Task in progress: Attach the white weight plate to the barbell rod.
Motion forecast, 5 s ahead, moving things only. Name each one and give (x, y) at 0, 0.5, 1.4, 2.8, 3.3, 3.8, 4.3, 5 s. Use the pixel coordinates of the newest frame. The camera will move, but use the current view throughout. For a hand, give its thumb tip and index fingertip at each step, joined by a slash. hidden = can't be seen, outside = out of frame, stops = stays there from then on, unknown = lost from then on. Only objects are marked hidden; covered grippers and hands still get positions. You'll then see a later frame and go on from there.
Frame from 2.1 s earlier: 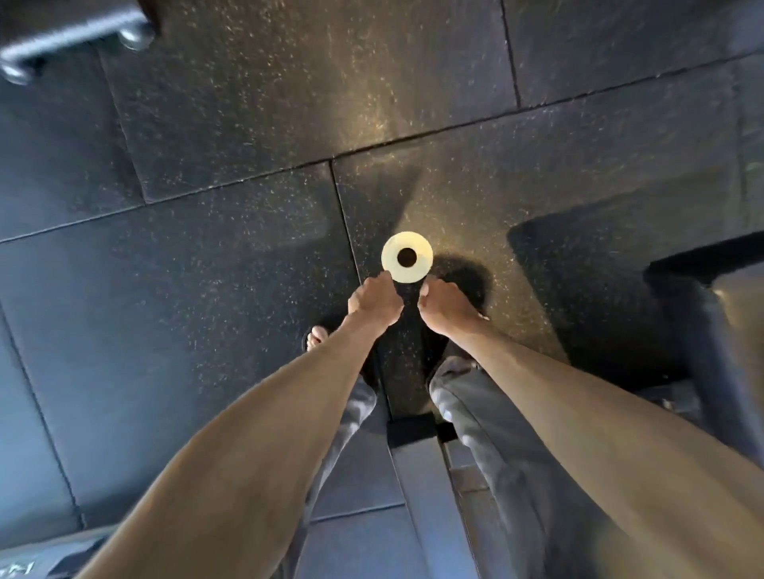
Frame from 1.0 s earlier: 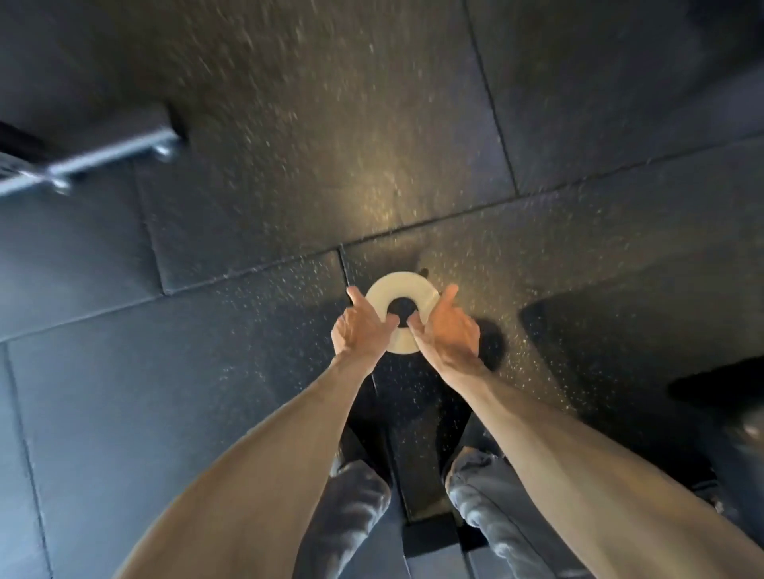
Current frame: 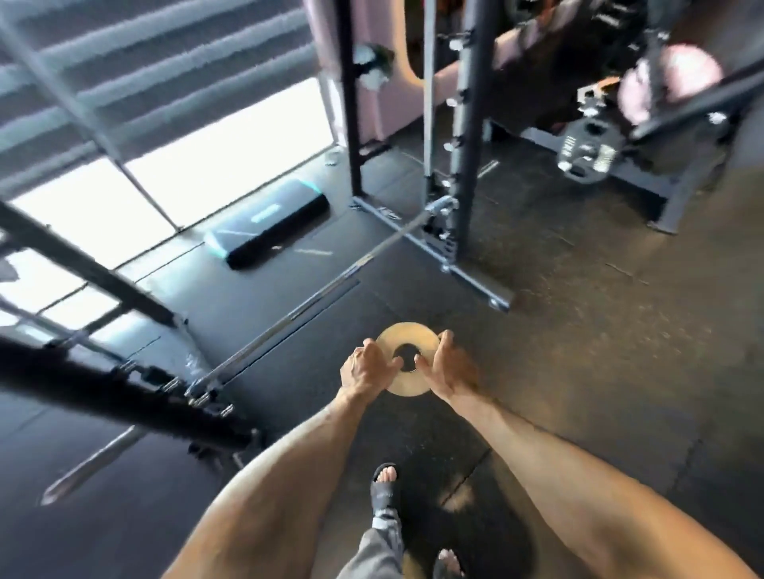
small white Rogue weight plate: (408, 358) (174, 454) outside outside outside outside outside outside
left hand: (401, 357)/(375, 354) (155, 464)/(133, 486) outside outside outside outside outside outside/(1, 255)
right hand: (417, 353)/(441, 339) (169, 449)/(190, 399) outside outside outside outside outside outside

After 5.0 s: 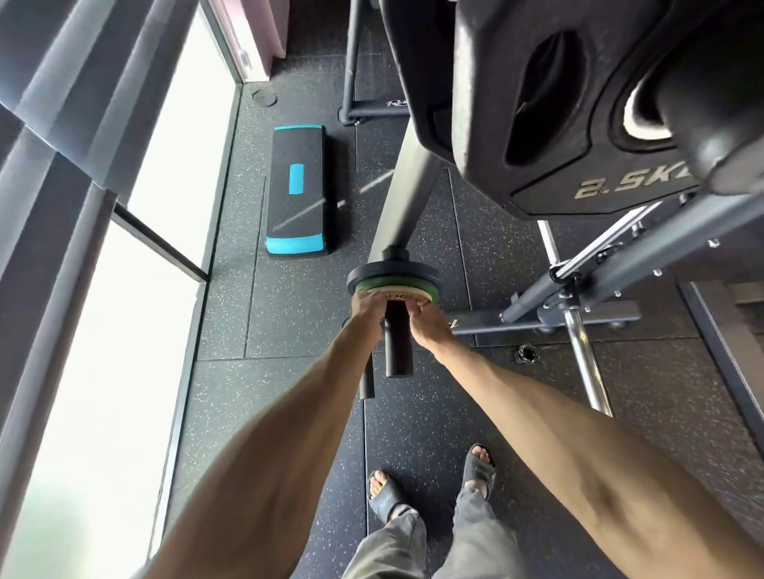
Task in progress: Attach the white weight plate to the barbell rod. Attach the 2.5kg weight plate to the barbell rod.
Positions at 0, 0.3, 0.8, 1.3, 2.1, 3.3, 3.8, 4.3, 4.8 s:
small white Rogue weight plate: (396, 296) (394, 281) stops
black Hammer Strength 2.5kg plate: (639, 101) (639, 101) (639, 101) (639, 101) (674, 8) (605, 24) (597, 20) (587, 12) outside
left hand: (381, 299)/(385, 299) (390, 282)/(384, 287) (377, 284)/(374, 299) (382, 271)/(385, 280) unknown
right hand: (411, 298)/(410, 325) (409, 279)/(405, 294) (407, 280)/(409, 298) (403, 287)/(415, 295) unknown

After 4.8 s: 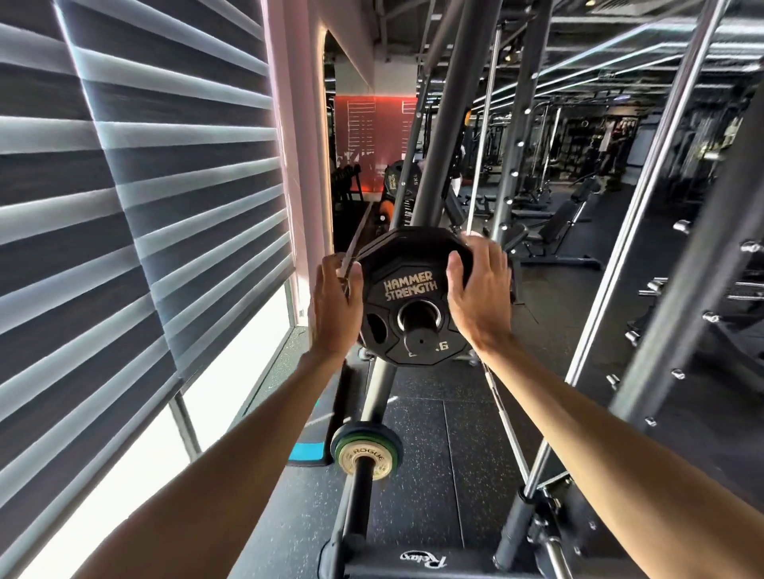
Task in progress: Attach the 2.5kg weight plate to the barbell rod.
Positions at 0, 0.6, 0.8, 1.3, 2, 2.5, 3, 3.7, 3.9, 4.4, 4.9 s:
left hand: (357, 265)/(347, 257) (184, 334)/(188, 343) (173, 356)/(171, 364) (203, 378)/(199, 383) (263, 304)/(263, 308) (288, 264)/(288, 268) (320, 249)/(320, 253) (380, 236)/(379, 238) (389, 239)/(388, 242) (397, 244)/(399, 248) (391, 240)/(397, 250)
right hand: (454, 252)/(461, 243) (230, 309)/(242, 317) (206, 341)/(217, 350) (223, 379)/(228, 384) (273, 305)/(275, 310) (295, 267)/(296, 270) (327, 253)/(327, 257) (376, 241)/(376, 244) (380, 244)/(380, 248) (381, 247)/(382, 250) (387, 242)/(384, 248)

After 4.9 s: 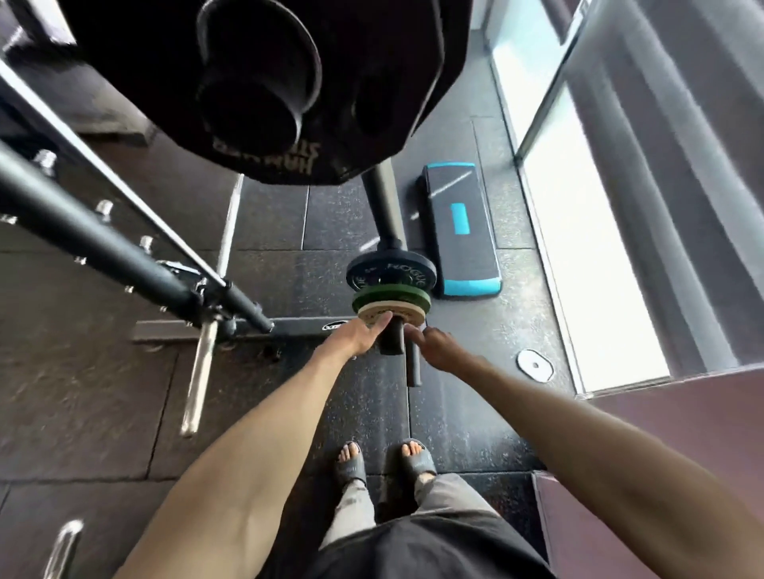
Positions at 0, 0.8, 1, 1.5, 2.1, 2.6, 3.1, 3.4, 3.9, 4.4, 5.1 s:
small white Rogue weight plate: (392, 315) (393, 283) (393, 277) (393, 265) (392, 274) stops
small green weight plate: (392, 300) (393, 274) (393, 268) (392, 256) (391, 261) stops
blue weight plate: (392, 273) (392, 267) (393, 261) (392, 248) (390, 257) stops
black Hammer Strength 2.5kg plate: (263, 54) (263, 54) (263, 54) (263, 54) (263, 54) (263, 54) (285, 32) (272, 37) (277, 34) (284, 36) (279, 22)
left hand: (390, 312)/(365, 339) (390, 282)/(368, 309) (390, 275)/(371, 299) (383, 265)/(367, 283) (412, 254)/(398, 265) (543, 71)/(520, 95) outside outside outside outside outside
right hand: (405, 323)/(414, 339) (400, 280)/(399, 286) (400, 274)/(397, 280) (403, 257)/(406, 267) (428, 263)/(437, 284) (579, 132)/(558, 161) outside outside outside outside outside

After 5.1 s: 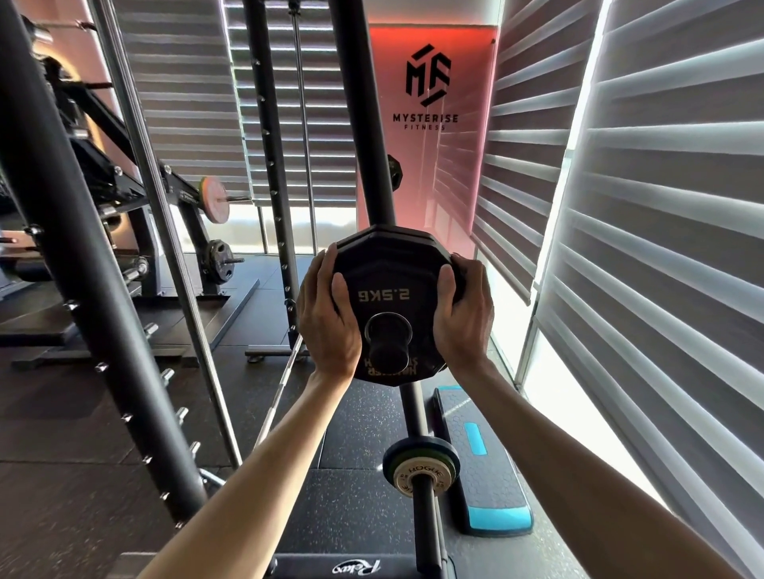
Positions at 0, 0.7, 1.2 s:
black Hammer Strength 2.5kg plate: (389, 318) (389, 305) (391, 300)
left hand: (331, 275)/(329, 251) (340, 260)/(338, 241) (343, 257)/(340, 238)

